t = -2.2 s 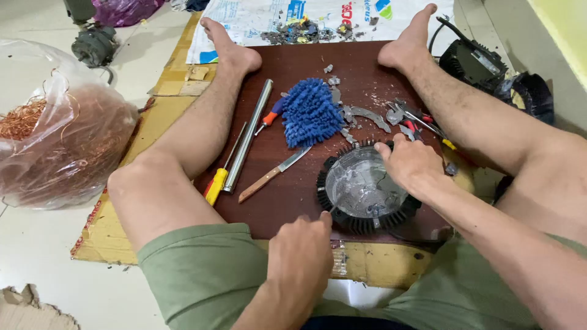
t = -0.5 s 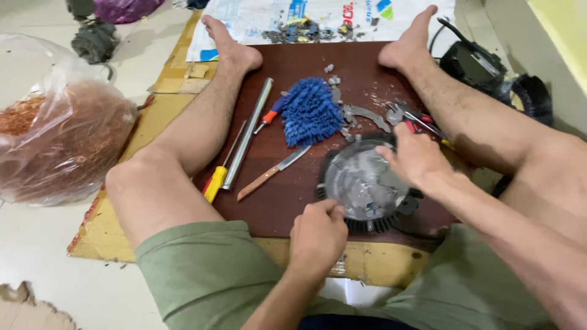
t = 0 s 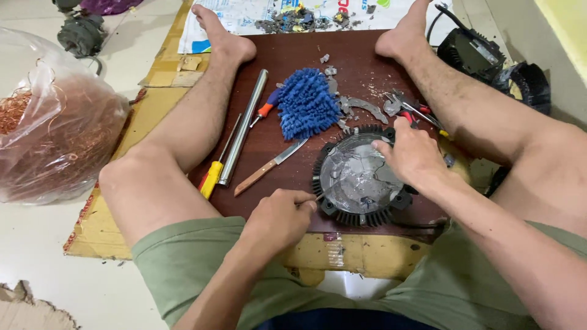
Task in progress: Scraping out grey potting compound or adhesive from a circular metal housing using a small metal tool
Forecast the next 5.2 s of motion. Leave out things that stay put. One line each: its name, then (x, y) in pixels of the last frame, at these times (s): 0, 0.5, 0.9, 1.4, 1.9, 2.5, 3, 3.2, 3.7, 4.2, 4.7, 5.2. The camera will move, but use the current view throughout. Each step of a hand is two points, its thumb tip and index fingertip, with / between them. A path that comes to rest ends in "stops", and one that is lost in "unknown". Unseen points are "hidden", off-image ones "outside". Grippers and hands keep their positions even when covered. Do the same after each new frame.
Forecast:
round black finned metal housing: (364, 177) (364, 177) (367, 174) (371, 169) (372, 169) (371, 168) (375, 166) (376, 167) (375, 165) (373, 170) (371, 178) (384, 181)
thin metal scraping tool: (324, 193) (332, 189) (336, 191) (338, 181) (343, 177) (338, 181) (333, 175) (336, 174) (335, 174) (333, 174) (325, 176) (335, 181)
left hand: (241, 16)/(208, 14) (253, 32)/(212, 9) outside/(205, 23) (233, 9)/(206, 16) (199, 6)/(206, 27) (220, 4)/(205, 22) (198, 5)/(206, 29) (198, 5)/(204, 26) (203, 2)/(206, 27) (203, 7)/(210, 27) (282, 145)/(273, 142) (318, 184)/(318, 190)
right hand: (375, 143)/(399, 139) (370, 144)/(390, 139) (377, 141)/(399, 138) (385, 135)/(406, 132) (388, 136)/(407, 125) (387, 136)/(406, 129) (392, 137)/(412, 132) (392, 138)/(412, 130) (390, 133)/(410, 125) (386, 139)/(404, 121) (371, 148)/(374, 143) (358, 179)/(363, 171)

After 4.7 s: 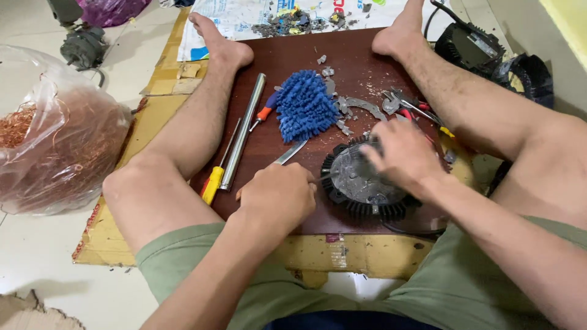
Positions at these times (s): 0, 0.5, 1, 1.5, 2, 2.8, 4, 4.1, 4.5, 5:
round black finned metal housing: (369, 178) (382, 180) (382, 180) (382, 180) (380, 187) (370, 185) (377, 179) (375, 179) (370, 188) (370, 175)
thin metal scraping tool: (322, 179) (332, 183) (344, 180) (340, 181) (335, 182) (328, 195) hidden hidden (326, 194) (323, 189)
grey chunk of potting compound: hidden hidden (366, 165) (354, 98) (340, 77) stops
left hand: (278, 149)/(269, 146) (314, 187)/(315, 193) (327, 192)/(333, 189) (319, 191)/(321, 193) (319, 192)/(320, 189) (303, 211)/(307, 212) (332, 184)/(331, 186) (335, 181)/(334, 182) (309, 192)/(311, 196) (304, 199)/(312, 196)
right hand: (367, 148)/(371, 143) (357, 179)/(362, 171) (359, 175)/(360, 167) (385, 125)/(398, 130) (396, 143)/(400, 148) (384, 140)/(387, 139) (378, 143)/(382, 134) (375, 151)/(381, 136) (381, 145)/(385, 146) (383, 132)/(388, 128)

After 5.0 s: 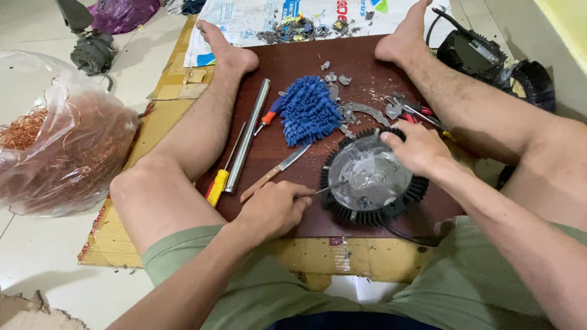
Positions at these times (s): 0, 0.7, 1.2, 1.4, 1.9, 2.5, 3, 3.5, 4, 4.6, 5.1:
round black finned metal housing: (372, 177) (372, 167) (376, 166) (379, 166) (379, 166) (364, 164) (364, 164) (365, 165) (360, 166) (363, 162) (364, 165)
thin metal scraping tool: (327, 189) (333, 185) (318, 188) (309, 177) (309, 177) (333, 190) (335, 181) (345, 171) (332, 195) (345, 186) (338, 189)
grey chunk of potting compound: hidden (359, 161) (352, 161) (357, 160) (358, 72) (352, 63) stops
left hand: (307, 199)/(315, 197) (315, 207)/(321, 196) (312, 205)/(315, 193) (301, 201)/(303, 191) (307, 205)/(306, 189) (318, 205)/(326, 197) (330, 205)/(338, 199) (340, 182)/(346, 182) (317, 208)/(326, 203) (340, 217)/(344, 210) (332, 207)/(334, 197)
right hand: (386, 135)/(391, 130) (379, 122)/(381, 116) (357, 175)/(350, 159) (353, 168)/(354, 161) (393, 138)/(416, 138) (394, 150)/(397, 126) (399, 152)/(398, 126) (396, 155)/(398, 127) (396, 156)/(398, 129) (400, 158)/(402, 125) (401, 162)/(407, 129)

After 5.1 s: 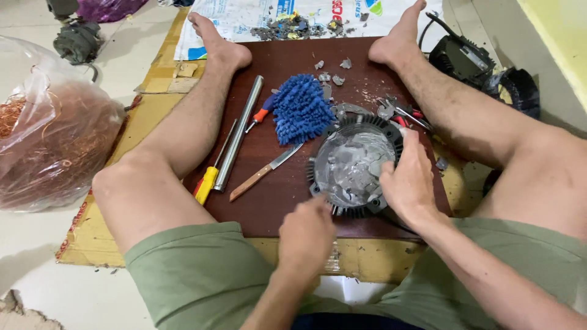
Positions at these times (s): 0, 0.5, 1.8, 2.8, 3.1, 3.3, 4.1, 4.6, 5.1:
thin metal scraping tool: (329, 190) (323, 189) (327, 186) (323, 181) (324, 191) (327, 189) (329, 182) (323, 178) (319, 187)
left hand: (323, 207)/(325, 197) (310, 201)/(318, 198) (317, 195)/(323, 195) (311, 195)/(315, 191) (310, 199)/(314, 198) (311, 195)/(309, 196) (310, 222)/(322, 203) (312, 185)/(320, 182) (311, 195)/(319, 194)
right hand: (392, 164)/(399, 131) (390, 162)/(396, 131) (384, 160)/(388, 129) (398, 154)/(402, 132) (389, 156)/(391, 128) (385, 159)/(387, 128) (390, 159)/(401, 130) (395, 157)/(404, 131) (388, 159)/(393, 131)

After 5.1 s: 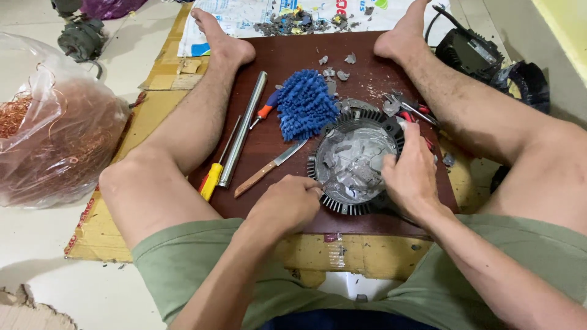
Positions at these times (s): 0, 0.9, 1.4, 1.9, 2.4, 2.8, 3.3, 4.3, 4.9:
round black finned metal housing: (356, 162) (362, 157) (362, 157) (361, 157) (365, 155) (365, 159) (359, 160) (368, 158) (356, 164)
thin metal scraping tool: (326, 184) (333, 181) (341, 182) (343, 179) (346, 175) (335, 146) (341, 177) (347, 178) (344, 166)
left hand: (317, 192)/(326, 191) (324, 181)/(329, 182) (332, 198)/(341, 200) (340, 211)/(338, 192) (337, 197)/(342, 195) (326, 158)/(327, 161) (329, 186)/(336, 189) (331, 188)/(341, 186) (340, 184)/(345, 184)

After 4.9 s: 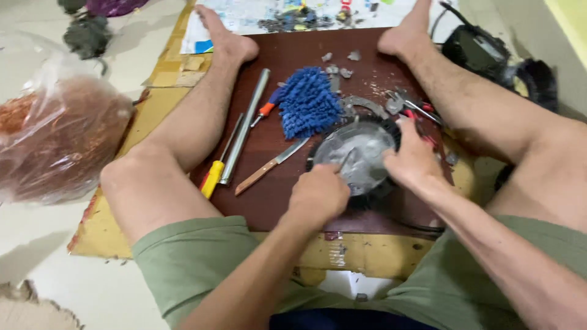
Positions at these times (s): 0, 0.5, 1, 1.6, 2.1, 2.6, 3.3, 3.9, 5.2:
round black finned metal housing: (357, 159) (360, 162) (359, 161) (356, 163) (356, 163) (352, 167) stops
thin metal scraping tool: (344, 162) (341, 176) (342, 165) (345, 163) (332, 174) (332, 181) (326, 190) (328, 193) (341, 183)
left hand: (340, 181)/(345, 180) (323, 188)/(332, 187) (333, 187)/(331, 192) (334, 187)/(340, 187) (324, 194)/(332, 195) (313, 190)/(321, 196) (310, 209)/(320, 204) (312, 206)/(321, 204) (330, 214)/(332, 199)
right hand: (393, 149)/(398, 125) (397, 153)/(404, 134) (397, 153)/(406, 134) (391, 154)/(397, 134) (392, 152)/(398, 134) (391, 159)/(396, 132) (387, 165)/(392, 134) (387, 161)/(392, 132) (386, 158)/(394, 131)

